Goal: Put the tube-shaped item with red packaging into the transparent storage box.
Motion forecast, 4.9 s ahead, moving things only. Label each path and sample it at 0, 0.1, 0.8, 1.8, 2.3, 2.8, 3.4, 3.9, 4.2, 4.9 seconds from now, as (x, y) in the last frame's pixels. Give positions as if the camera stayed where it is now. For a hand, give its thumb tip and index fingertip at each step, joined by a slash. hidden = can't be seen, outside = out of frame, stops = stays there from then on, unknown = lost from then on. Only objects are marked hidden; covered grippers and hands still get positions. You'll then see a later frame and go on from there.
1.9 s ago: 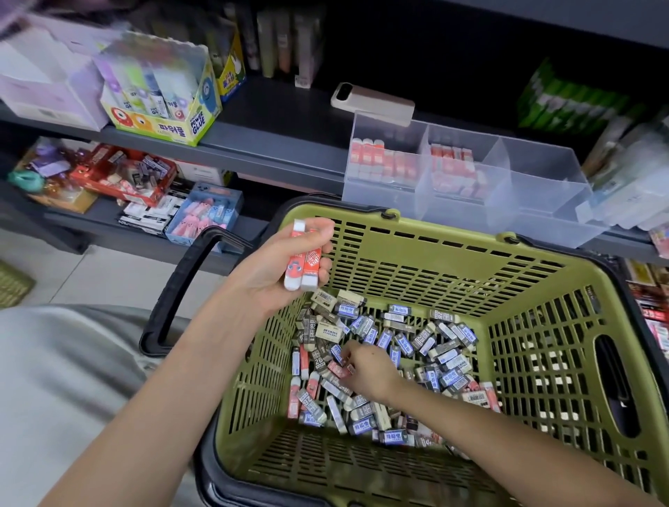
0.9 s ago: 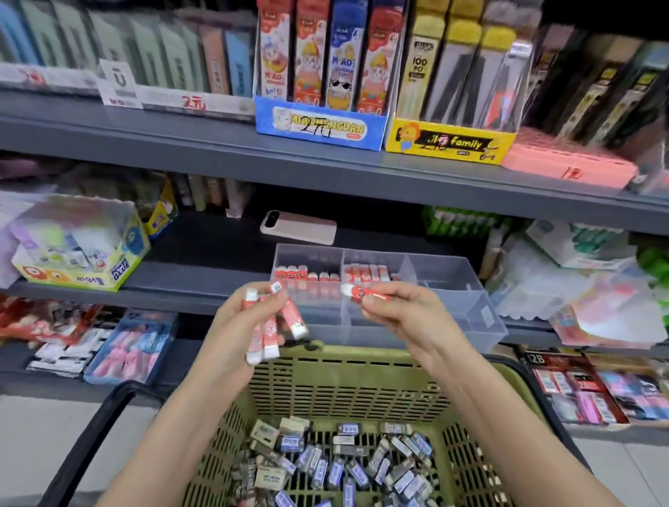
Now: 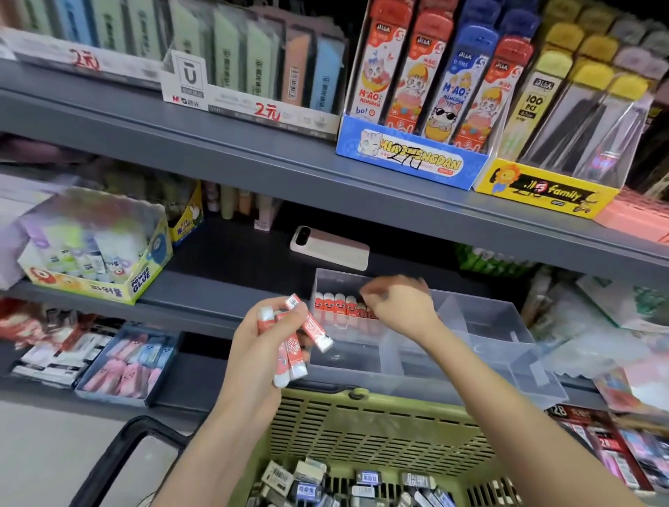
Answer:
red and white tube-shaped eraser: (276, 350) (277, 350) (354, 367) (381, 337) (407, 334) (393, 291) (426, 293) (417, 293) stops
red and white tube-shaped eraser: (294, 353) (295, 353) (370, 382) (398, 337) (426, 335) (469, 311) (450, 315) (437, 320) (435, 322) hidden
red and white tube-shaped eraser: (309, 323) (310, 323) (430, 320) (436, 317) (472, 320) hidden hidden hidden hidden hidden
left hand: (304, 308)/(302, 305) (305, 307)/(303, 304) (405, 335)/(386, 333) (420, 304)/(410, 306) (437, 302)/(422, 303) (423, 291)/(412, 290) (444, 315)/(439, 309) (435, 315)/(427, 308) (435, 311)/(428, 305) (424, 315)/(418, 308)
right hand: (368, 288)/(361, 295) (366, 290)/(351, 289) (452, 311)/(444, 315) (427, 302)/(433, 298) (418, 351)/(430, 342) (487, 289)/(479, 309) (449, 283)/(463, 297) (429, 285)/(438, 292) (431, 304)/(430, 303) (421, 316)/(430, 309)

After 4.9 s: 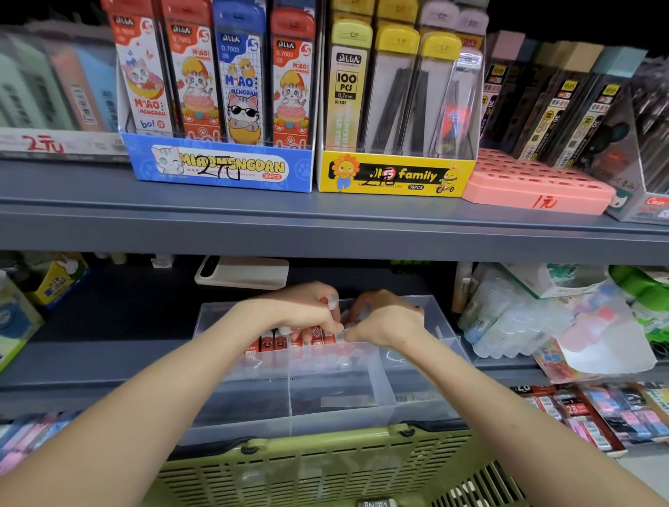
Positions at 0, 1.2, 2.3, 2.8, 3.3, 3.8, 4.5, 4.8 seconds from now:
red and white tube-shaped eraser: (324, 304) (295, 306) (112, 371) (133, 358) (142, 346) (169, 330) (178, 340) (183, 340)
red and white tube-shaped eraser: hidden hidden (244, 324) (263, 336) (263, 341) (265, 342) (265, 342) hidden
red and white tube-shaped eraser: hidden hidden hidden (158, 357) (197, 340) (259, 290) (281, 337) hidden
left hand: (340, 328)/(333, 321) (332, 289)/(324, 291) (101, 297)/(100, 342) (160, 312)/(171, 330) (174, 308)/(186, 312) (194, 307)/(204, 313) (169, 318)/(179, 311) (177, 319)/(189, 315)
right hand: (338, 330)/(352, 319) (345, 337)/(340, 315) (247, 331)/(247, 333) (271, 331)/(278, 322) (260, 321)/(282, 329) (279, 288)/(273, 288) (263, 323)/(268, 320) (183, 353)/(185, 351)

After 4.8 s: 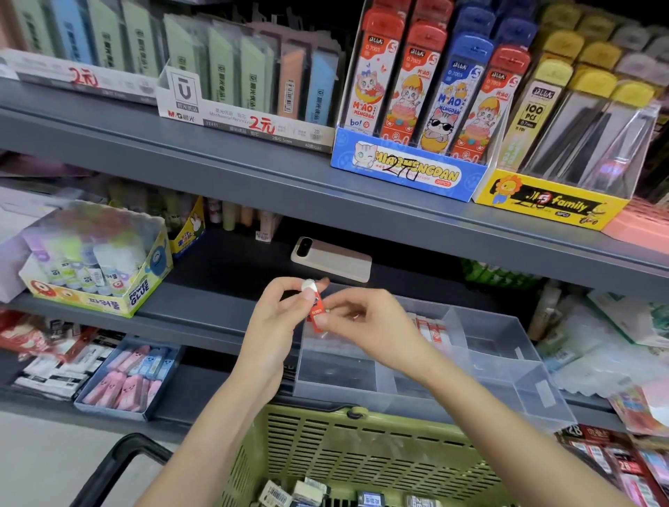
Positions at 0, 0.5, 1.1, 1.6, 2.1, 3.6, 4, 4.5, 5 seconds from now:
left hand: (313, 288)/(318, 287) (302, 302)/(315, 289) (302, 317)/(309, 291) (267, 427)/(279, 396) (259, 469)/(267, 429) (199, 492)/(225, 479) (238, 502)/(259, 502) outside/(292, 485) (264, 503)/(264, 481)
right hand: (313, 318)/(314, 316) (317, 311)/(325, 317) (328, 300)/(330, 312) outside outside outside outside outside outside

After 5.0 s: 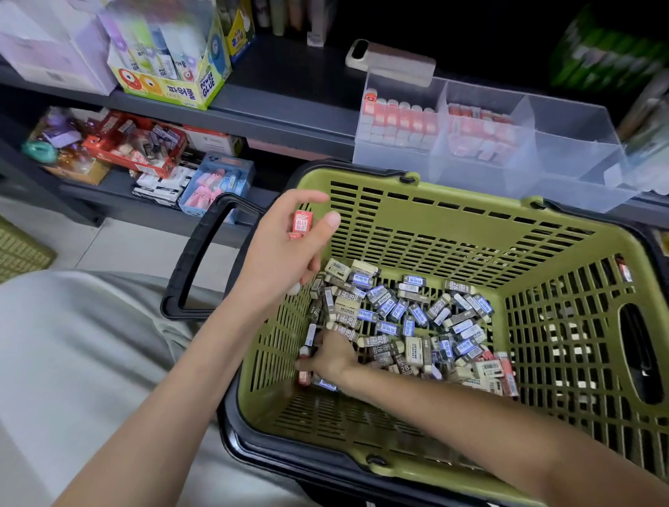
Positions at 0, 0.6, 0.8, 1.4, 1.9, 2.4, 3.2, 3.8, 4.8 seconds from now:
red and white tube-shaped eraser: (301, 224) (323, 242) (386, 256) (394, 281) (393, 277) (391, 277) (387, 282) (419, 257) (384, 136)
red and white tube-shaped eraser: (296, 280) (301, 291) (352, 299) hidden hidden hidden hidden (441, 241) (388, 99)
red and white tube-shaped eraser: (304, 368) (326, 322) (392, 288) (416, 264) (412, 261) (410, 261) (405, 261) (460, 213) (407, 93)
red and white tube-shaped eraser: (507, 374) (507, 374) (507, 374) (507, 374) (485, 385) (482, 396) (500, 399) (532, 259) (546, 71)
red and white tube-shaped eraser: hidden hidden hidden hidden hidden hidden (471, 368) (488, 240) (423, 85)
left hand: (333, 211)/(332, 198) (361, 228)/(354, 238) (430, 252)/(415, 265) (441, 234)/(444, 249) (438, 232)/(441, 245) (438, 235)/(439, 244) (440, 248)/(431, 249) (474, 200)/(468, 217) (430, 87)/(421, 91)
right hand: (295, 363)/(311, 350) (329, 321)/(327, 310) (413, 284)/(399, 269) (483, 361)/(488, 365) (452, 372)/(460, 372) (445, 381)/(458, 375) (452, 377)/(458, 370) (475, 225)/(448, 232) (528, 86)/(535, 80)

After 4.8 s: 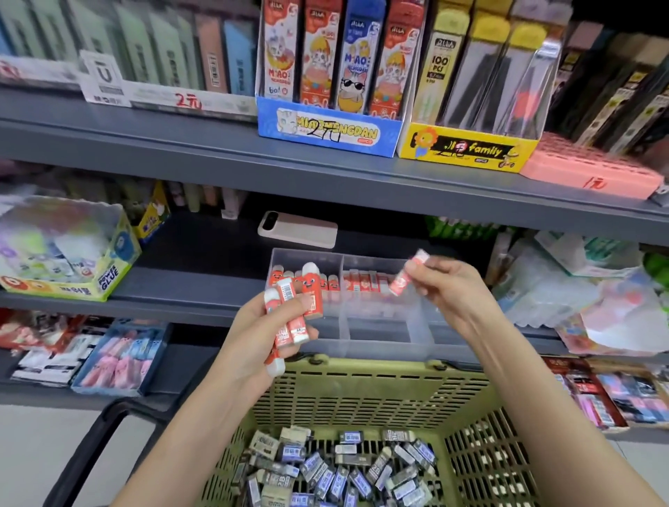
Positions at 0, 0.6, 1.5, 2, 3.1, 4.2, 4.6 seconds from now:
red and white tube-shaped eraser: (274, 358) (272, 343) (274, 348) (227, 333) (270, 348) (245, 341) (245, 341)
red and white tube-shaped eraser: (277, 317) (268, 303) (280, 309) (219, 299) (282, 314) (243, 311) (241, 308)
red and white tube-shaped eraser: (294, 310) (283, 295) (296, 303) (235, 288) (370, 276) hidden hidden
red and white tube-shaped eraser: (409, 272) (365, 268) hidden hidden (348, 278) stops
red and white tube-shaped eraser: (311, 290) (301, 272) (322, 275) (292, 276) stops
left hand: (314, 302)/(312, 291) (301, 284)/(297, 275) (317, 288)/(312, 274) (225, 261)/(233, 263) (276, 273)/(299, 289) (232, 266)/(260, 273) (234, 271)/(260, 276)
right hand: (403, 269)/(407, 267) (364, 262)/(372, 254) (316, 268)/(316, 277) (298, 267)/(294, 267) (364, 274)/(383, 286) (302, 274)/(326, 280) (300, 276)/(318, 285)

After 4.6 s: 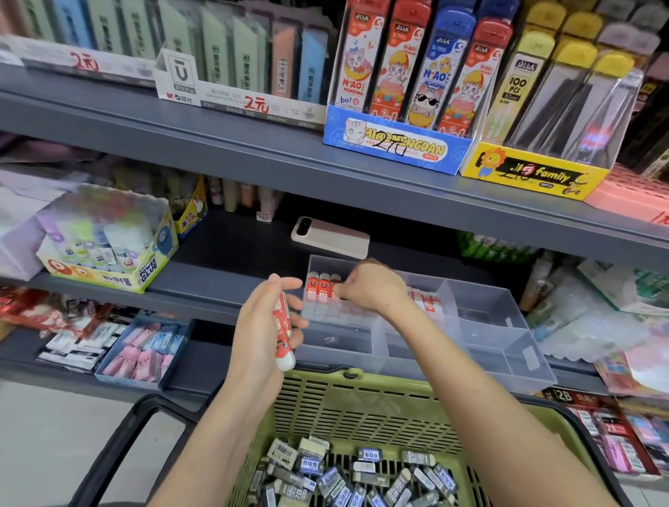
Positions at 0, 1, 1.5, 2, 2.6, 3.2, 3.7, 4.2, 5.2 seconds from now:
red and white tube-shaped eraser: (283, 347) (293, 301) (304, 296) (371, 272) (358, 290) stops
red and white tube-shaped eraser: (282, 314) (356, 285) (348, 289) stops
left hand: (280, 275)/(304, 282) (294, 282)/(290, 275) (301, 282)/(294, 274) (324, 303)/(316, 294) (328, 316)/(315, 290) (306, 359)/(307, 335) outside outside outside
right hand: (336, 285)/(353, 295) (362, 270)/(364, 263) (350, 268)/(350, 274) (390, 261)/(384, 260) (353, 276)/(353, 266) outside outside outside outside

